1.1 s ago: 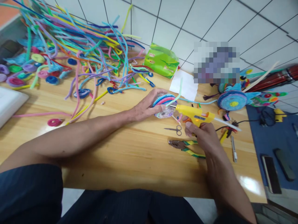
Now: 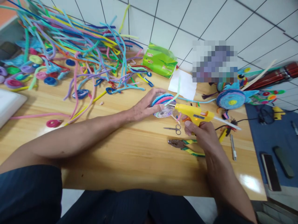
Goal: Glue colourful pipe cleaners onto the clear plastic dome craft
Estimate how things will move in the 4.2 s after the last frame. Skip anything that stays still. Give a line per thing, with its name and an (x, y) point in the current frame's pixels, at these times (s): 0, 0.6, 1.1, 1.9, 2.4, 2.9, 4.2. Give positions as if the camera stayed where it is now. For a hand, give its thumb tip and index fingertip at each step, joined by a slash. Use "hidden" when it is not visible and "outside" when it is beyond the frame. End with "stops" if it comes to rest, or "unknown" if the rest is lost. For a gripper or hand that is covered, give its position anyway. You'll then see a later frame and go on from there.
yellow hot glue gun: (196, 114) (221, 113) (220, 116) (220, 119) stops
right hand: (180, 121)/(181, 121) (210, 114)/(211, 116) (210, 122)/(213, 123) (181, 106)/(178, 100) (174, 103)/(174, 105) (172, 104)/(175, 107) (171, 107)/(172, 109)

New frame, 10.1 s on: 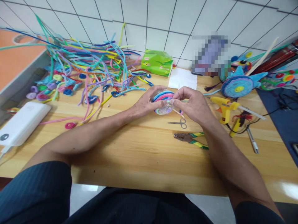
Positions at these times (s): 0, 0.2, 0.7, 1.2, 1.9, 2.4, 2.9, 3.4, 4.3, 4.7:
left hand: (168, 104)/(167, 90) (167, 103)/(166, 90) (166, 102)/(164, 89) (167, 102)/(167, 90) (167, 101)/(167, 91) (166, 102)/(166, 91) (167, 101)/(167, 91) (165, 100)/(166, 89) (164, 99)/(166, 90) (162, 96)/(162, 86)
right hand: (170, 101)/(174, 101) (171, 100)/(174, 100) (171, 100)/(174, 100) (171, 100)/(174, 101) (171, 101)/(172, 102) (172, 101)/(172, 102) (171, 101)/(173, 102) (173, 99)/(175, 101) outside/(296, 177) outside

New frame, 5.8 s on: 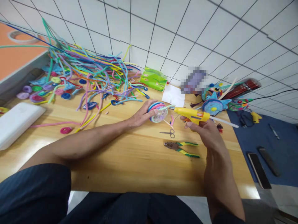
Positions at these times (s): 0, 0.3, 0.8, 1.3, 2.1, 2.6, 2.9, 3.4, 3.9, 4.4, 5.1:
yellow hot glue gun: (194, 116) (187, 115) (181, 114) stops
right hand: (184, 124)/(187, 127) (179, 125)/(181, 126) (174, 123)/(174, 124) (176, 120)/(174, 119) (177, 118)/(174, 117) (176, 118)/(174, 117) (176, 118)/(174, 117) (176, 118)/(173, 116) (177, 119)/(174, 116) stops

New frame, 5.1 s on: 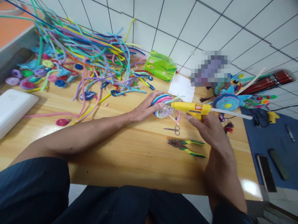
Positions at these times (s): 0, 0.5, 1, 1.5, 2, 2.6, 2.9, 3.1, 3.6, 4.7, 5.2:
yellow hot glue gun: (193, 109) (195, 108) (195, 108) (193, 109) (194, 108) (193, 109) (195, 108) (197, 108) (194, 108) (206, 107) (227, 122)
right hand: (185, 115)/(183, 114) (187, 115)/(185, 113) (188, 115)/(186, 114) (187, 116)/(186, 116) (187, 115)/(186, 114) (186, 115)/(186, 116) (188, 115)/(187, 114) (189, 115)/(190, 115) (188, 115)/(187, 115) (194, 114)/(195, 114) (216, 124)/(216, 125)

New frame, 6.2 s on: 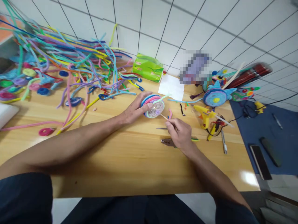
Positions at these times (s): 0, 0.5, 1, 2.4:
left hand: (152, 106)/(152, 94) (152, 110)/(153, 97) (157, 104)/(156, 97) (158, 105)/(156, 96)
right hand: (167, 121)/(164, 126) (165, 127)/(162, 128) (176, 111)/(176, 109) (169, 108)/(160, 105)

